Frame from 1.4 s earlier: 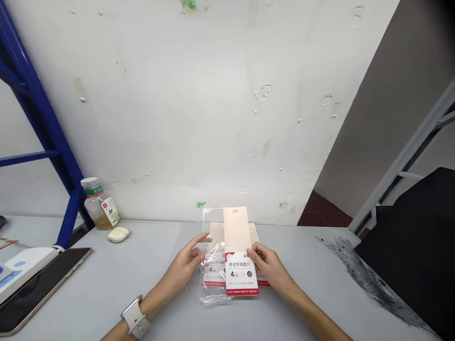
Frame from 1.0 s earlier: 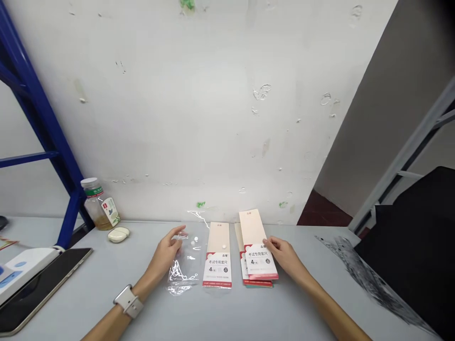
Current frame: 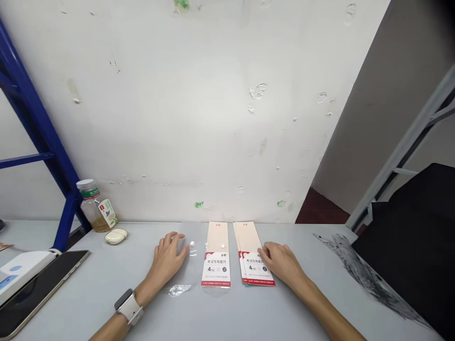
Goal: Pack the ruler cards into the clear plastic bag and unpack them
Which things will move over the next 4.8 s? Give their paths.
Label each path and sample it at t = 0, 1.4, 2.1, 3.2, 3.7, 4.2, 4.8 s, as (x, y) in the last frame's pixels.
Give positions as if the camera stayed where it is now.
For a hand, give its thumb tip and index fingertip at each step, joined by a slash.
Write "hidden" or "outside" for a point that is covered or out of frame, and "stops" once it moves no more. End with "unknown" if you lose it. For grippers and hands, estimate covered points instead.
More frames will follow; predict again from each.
red and cream ruler card: (217, 254) (217, 254) (221, 249) (235, 253) (256, 250) (251, 252) (243, 251)
clear plastic bag: (217, 257) (217, 257) (221, 251) (212, 255) (187, 258) (191, 259) (195, 259)
left hand: (186, 244)/(185, 239) (214, 282)/(218, 272) (207, 251)/(207, 249) (203, 253)/(208, 240) (181, 241)/(182, 242) (188, 244)/(188, 241) (189, 241)/(189, 237)
right hand: (262, 249)/(272, 260) (233, 269)/(225, 265) (238, 271)/(229, 263) (245, 250)/(252, 262) (262, 245)/(266, 248) (259, 248)/(257, 244) (257, 245)/(251, 246)

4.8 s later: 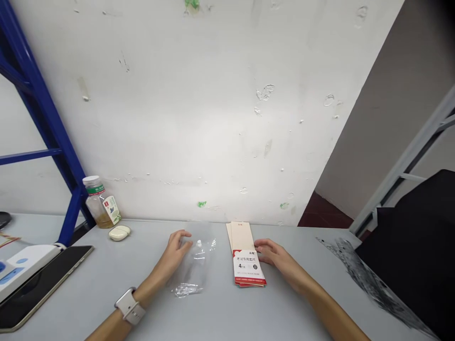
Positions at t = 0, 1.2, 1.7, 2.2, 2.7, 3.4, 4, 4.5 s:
clear plastic bag: (197, 259) (210, 257) stops
left hand: (192, 240)/(191, 236) (201, 248)/(202, 244) (198, 247)/(199, 243) (197, 246)/(198, 244) (198, 245)/(199, 244) (197, 245)/(198, 244) (196, 252)/(196, 234) (197, 258)/(201, 238)
right hand: (259, 246)/(254, 247) (256, 253)/(247, 252) (246, 289)/(243, 252) (257, 287)/(249, 272) (256, 291)/(250, 276) (241, 300)/(235, 251) (251, 260)/(248, 237) (249, 266)/(245, 242)

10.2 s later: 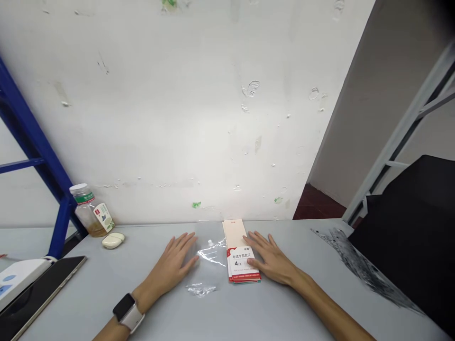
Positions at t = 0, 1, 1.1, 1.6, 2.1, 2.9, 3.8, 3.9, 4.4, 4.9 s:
red and cream ruler card: hidden hidden (238, 244) (238, 244) (238, 244) (238, 244) (238, 244) (242, 248) (242, 253) (237, 269)
red and cream ruler card: (240, 249) (244, 258) (240, 267) (233, 274) (227, 276) (214, 273) (184, 252) (182, 251) (173, 252) (173, 252)
clear plastic bag: hidden hidden hidden hidden hidden hidden (208, 258) (208, 258) (208, 258) (201, 265)
clear plastic bag: (208, 256) (211, 274) (209, 275) (207, 282) (208, 282) (214, 276) (183, 256) (181, 255) (172, 255) (172, 255)
left hand: (197, 257)/(200, 238) (205, 258)/(208, 258) (205, 260)/(209, 258) (213, 269)/(217, 269) (212, 270)/(216, 272) (204, 253)/(204, 249) (191, 254)/(199, 250) (190, 252)/(198, 248) (207, 259)/(213, 248) (206, 250)/(208, 254)
right hand: (247, 260)/(243, 237) (245, 256)/(248, 230) (242, 266)/(243, 238) (239, 268)/(237, 250) (236, 273)/(235, 255) (227, 273)/(228, 257) (248, 279)/(247, 252) (251, 275)/(250, 252) (247, 254)/(247, 238) (245, 265)/(241, 250)

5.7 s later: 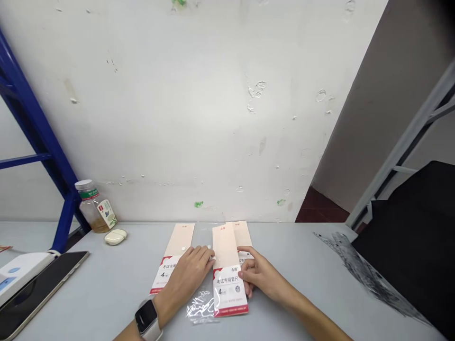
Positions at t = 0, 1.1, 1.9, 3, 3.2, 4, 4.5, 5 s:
red and cream ruler card: (228, 268) (220, 267) (176, 252) stops
red and cream ruler card: (242, 240) (242, 240) (242, 240) (247, 253) (250, 250) (245, 258) (237, 267) (230, 270)
clear plastic bag: (208, 273) (218, 270) (175, 256) stops
clear plastic bag: hidden hidden (209, 259) (212, 260) (207, 265) (213, 269) (206, 272) (210, 275)
left hand: (213, 258)/(213, 263) (215, 262)/(214, 252) (176, 245)/(177, 245) (207, 269)/(216, 261) (209, 265)/(216, 264) (208, 251)/(208, 254) (210, 255)/(214, 255) (213, 260)/(216, 260)
right hand: (237, 272)/(235, 252) (236, 274)/(231, 251) (248, 253)/(245, 246) (253, 274)/(254, 259) (254, 260)/(256, 255) (250, 250)/(250, 243) (246, 262)/(244, 253) (240, 267)/(239, 252)

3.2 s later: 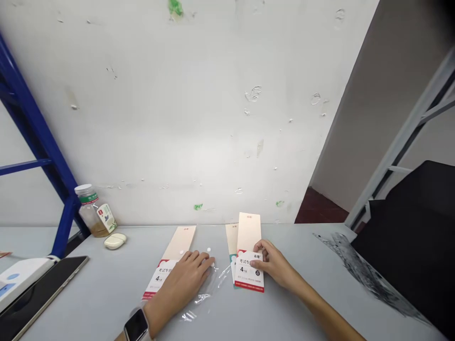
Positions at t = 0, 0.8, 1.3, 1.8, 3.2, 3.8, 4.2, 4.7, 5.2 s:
red and cream ruler card: (250, 252) (244, 260) (237, 269) (230, 272) (219, 270) (198, 268) (176, 255) (171, 258) (171, 258)
teal and cream ruler card: (232, 249) (232, 249) (232, 249) (232, 249) (232, 249) (232, 249) (232, 249) (232, 249) (239, 263)
clear plastic bag: (207, 268) (212, 271) (206, 275) (210, 278) (217, 273) (198, 271) (175, 259) (170, 261) (170, 261)
left hand: (209, 268)/(216, 266) (207, 254)/(208, 256) (210, 258)/(214, 257) (213, 263)/(216, 262) (211, 258)/(208, 251) (199, 256)/(199, 247) (178, 247)/(180, 247) (205, 268)/(213, 256) (201, 261)/(211, 260)
right hand: (253, 262)/(256, 257) (249, 252)/(249, 245) (245, 264)/(243, 255) (239, 269)/(238, 254) (232, 273)/(232, 253) (235, 270)/(229, 254) (247, 256)/(244, 256) (246, 286)/(246, 256) (245, 266)/(248, 264)

